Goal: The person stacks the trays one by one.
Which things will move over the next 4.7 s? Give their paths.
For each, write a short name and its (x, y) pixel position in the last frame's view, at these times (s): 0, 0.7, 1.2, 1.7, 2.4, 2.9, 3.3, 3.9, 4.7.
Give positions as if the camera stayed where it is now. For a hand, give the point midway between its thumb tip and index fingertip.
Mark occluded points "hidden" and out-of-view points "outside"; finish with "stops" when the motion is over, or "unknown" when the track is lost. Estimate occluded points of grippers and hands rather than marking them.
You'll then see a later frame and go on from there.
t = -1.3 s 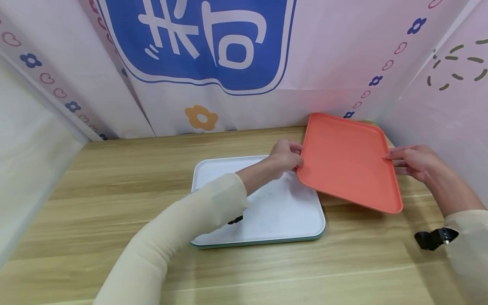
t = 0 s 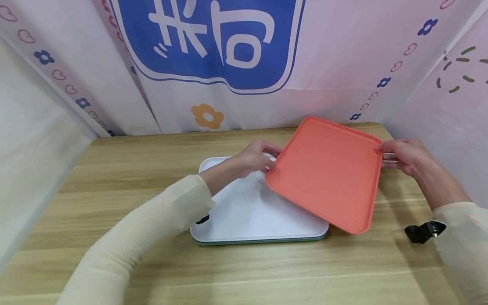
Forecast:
orange plastic tray: (328, 171) (322, 172) (318, 167) (315, 164) (307, 166) (302, 169) (300, 170) (300, 175) (295, 177)
left hand: (274, 161) (266, 158) (256, 163) (249, 162) (241, 161) (238, 161) (235, 163) (232, 164) (227, 164)
right hand: (369, 146) (369, 148) (368, 146) (367, 145) (355, 148) (352, 147) (348, 145) (342, 146) (337, 150)

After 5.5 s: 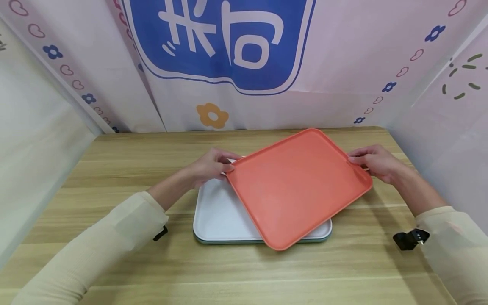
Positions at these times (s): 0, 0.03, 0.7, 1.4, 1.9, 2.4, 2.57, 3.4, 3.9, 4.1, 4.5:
orange plastic tray: (298, 184) (298, 184) (303, 176) (303, 171) (302, 169) (298, 168) (297, 168) (287, 170) (284, 171) (284, 173) (281, 176)
left hand: (232, 164) (232, 164) (230, 157) (231, 158) (231, 161) (229, 160) (228, 160) (220, 160) (217, 160) stops
right hand: (340, 157) (340, 157) (348, 156) (350, 154) (349, 154) (345, 156) (343, 157) (332, 161) (327, 164) stops

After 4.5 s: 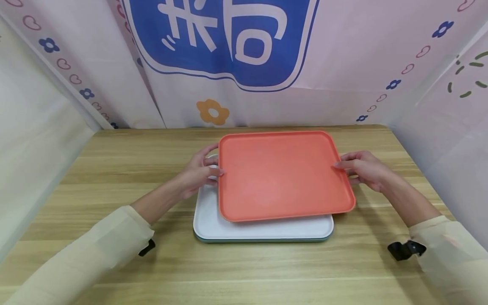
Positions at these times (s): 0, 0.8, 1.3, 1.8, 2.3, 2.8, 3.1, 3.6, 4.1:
orange plastic tray: (283, 175) (277, 177) (273, 179) (268, 181) (266, 186) (265, 189) stops
left hand: (216, 158) (209, 159) (205, 161) (200, 163) (198, 166) (196, 170) stops
right hand: (325, 164) (323, 165) (319, 168) (317, 169) (313, 172) (312, 175) (312, 176) (313, 179) (314, 181)

